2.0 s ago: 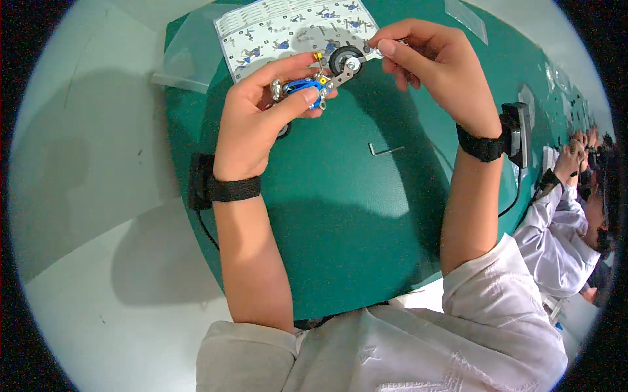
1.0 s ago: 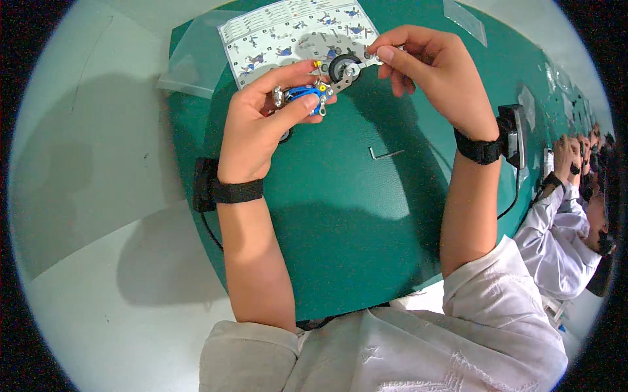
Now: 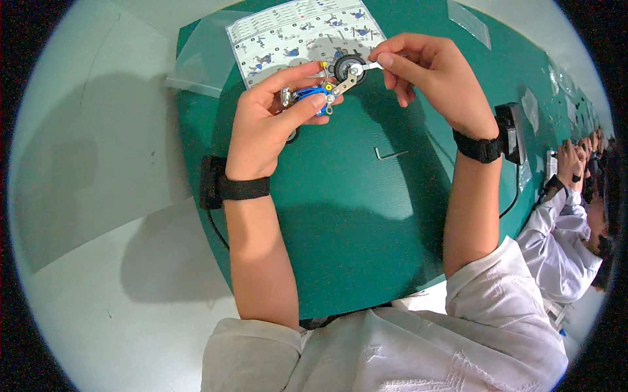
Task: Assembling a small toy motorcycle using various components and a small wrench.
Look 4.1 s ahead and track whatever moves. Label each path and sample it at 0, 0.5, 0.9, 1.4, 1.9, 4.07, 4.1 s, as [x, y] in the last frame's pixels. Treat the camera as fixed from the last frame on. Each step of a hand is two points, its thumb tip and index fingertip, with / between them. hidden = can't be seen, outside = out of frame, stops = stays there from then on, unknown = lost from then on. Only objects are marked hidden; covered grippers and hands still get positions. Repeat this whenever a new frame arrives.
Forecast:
blue and silver toy motorcycle: [314, 95] [313, 94] [308, 92] [296, 89] [296, 88] [308, 80] [307, 81]
small flat silver wrench: [376, 66] [371, 67] [363, 69] [337, 72] [336, 70] [337, 87] [335, 87]
left hand: [321, 98]/[320, 64] [320, 96]/[317, 63] [315, 93]/[310, 63] [303, 90]/[296, 65] [300, 87]/[292, 61] [315, 79]/[309, 62] [314, 78]/[309, 62]
right hand: [381, 56]/[375, 64] [376, 61]/[372, 70] [371, 68]/[368, 85] [346, 72]/[348, 97] [344, 70]/[348, 96] [338, 89]/[343, 80] [337, 90]/[342, 81]

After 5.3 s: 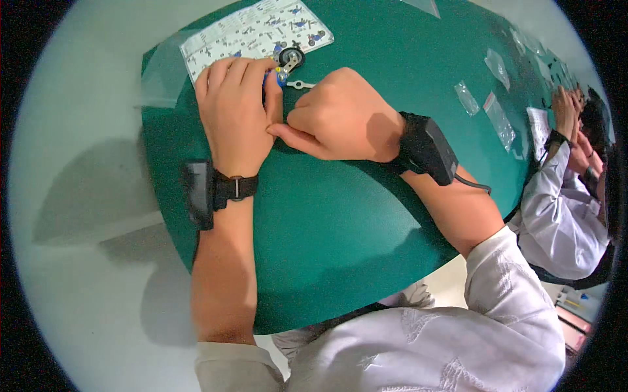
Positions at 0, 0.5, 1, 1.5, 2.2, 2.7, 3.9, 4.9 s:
blue and silver toy motorcycle: [279, 76] [279, 76] [279, 76] [279, 76] [266, 80] [262, 83] [251, 77] [269, 84]
small flat silver wrench: [303, 85] [303, 85] [303, 85] [303, 85] [293, 88] [289, 85] [315, 49] [318, 54]
left hand: [270, 76]/[269, 64] [277, 72]/[278, 64] [271, 68]/[267, 34] [277, 88]/[249, 65] [268, 85]/[255, 71] [263, 89]/[252, 75] [258, 80]/[249, 62] [266, 87]/[265, 69]
right hand: [279, 134]/[319, 128] [276, 166]/[314, 148] [268, 169]/[290, 127] [301, 93]/[303, 49] [306, 81]/[308, 74] [296, 88]/[302, 74] [328, 46]/[316, 42] [326, 46]/[315, 39]

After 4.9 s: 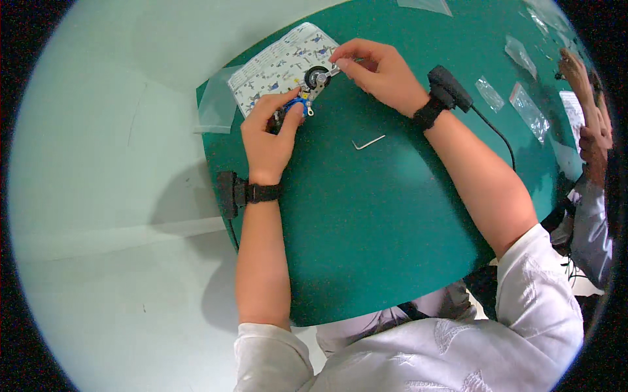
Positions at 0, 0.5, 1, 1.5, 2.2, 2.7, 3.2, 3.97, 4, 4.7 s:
small flat silver wrench: [335, 72] [331, 74] [332, 73] [342, 96] stops
right hand: [340, 63]/[332, 59] [335, 67]/[332, 67] [335, 66]/[331, 65] [345, 49]/[343, 40] [381, 32]/[379, 23] [389, 27]/[388, 22] [396, 23]/[392, 15] [392, 53]/[382, 50] [396, 40]/[384, 40] outside

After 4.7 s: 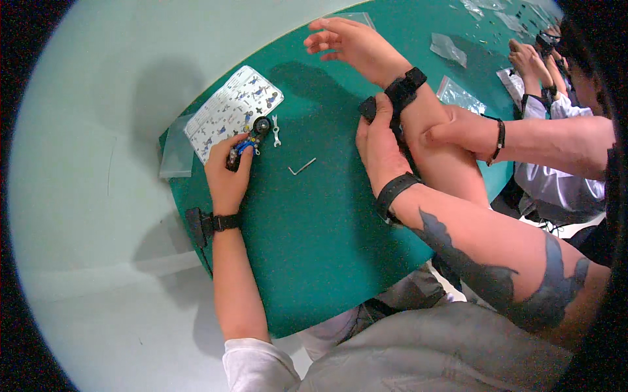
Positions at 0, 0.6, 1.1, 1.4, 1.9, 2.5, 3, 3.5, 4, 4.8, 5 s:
right hand: [322, 22]/[309, 28] [302, 37]/[297, 53] [326, 31]/[306, 50] [349, 34]/[322, 49] [431, 150]/[416, 139] [424, 179]/[413, 171] [437, 173]/[417, 167] [365, 35]/[334, 37] [410, 124]/[385, 104] [427, 166]/[394, 146] [426, 156]/[404, 138]

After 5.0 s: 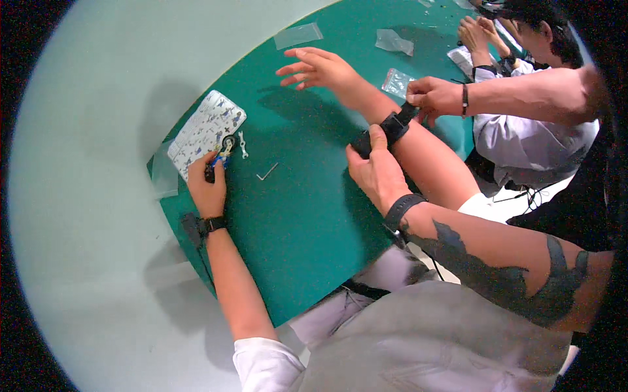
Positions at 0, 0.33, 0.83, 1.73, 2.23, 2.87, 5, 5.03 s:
blue and silver toy motorcycle: [218, 159] [220, 154] [218, 156] [218, 156] [219, 156] [218, 157] [191, 193] [191, 193]
left hand: [219, 160]/[213, 150] [219, 158]/[214, 147] [218, 159]/[212, 150] [218, 160]/[213, 149] [217, 159]/[212, 148] [214, 159]/[213, 152] [171, 164]/[178, 152] [170, 167]/[177, 157]
right hand: [386, 144]/[361, 131] [302, 68]/[287, 68] [282, 66]/[271, 62] [290, 54]/[280, 54] [290, 61]/[283, 61] [284, 77]/[275, 73] [235, 249]/[239, 234] [234, 250]/[240, 235]

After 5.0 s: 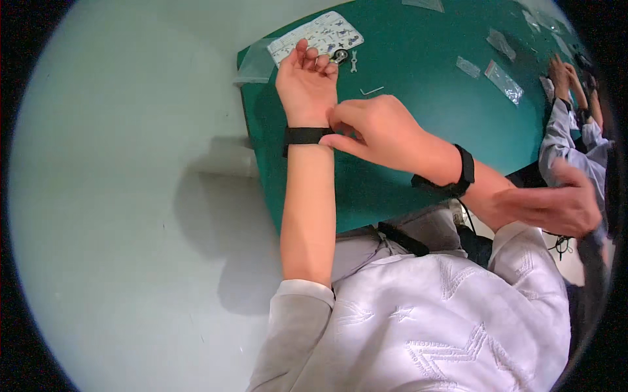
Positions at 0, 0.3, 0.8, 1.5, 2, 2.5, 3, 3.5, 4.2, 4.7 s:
left hand: [292, 49]/[302, 43] [291, 54]/[306, 51] [306, 57]/[323, 57] [345, 75]/[349, 77] [370, 119]/[364, 125] [333, 68]/[350, 79] [274, 60]/[289, 62] [320, 55]/[331, 61] [254, 79]/[269, 74] [278, 81]/[301, 79]
right hand: [333, 140]/[344, 128] [321, 152]/[341, 155] [318, 153]/[336, 174] [329, 160]/[353, 180] [293, 168]/[326, 187] [355, 169]/[354, 152] [328, 182]/[311, 154] [313, 193]/[310, 167] [340, 185]/[323, 175] [339, 179]/[325, 167]

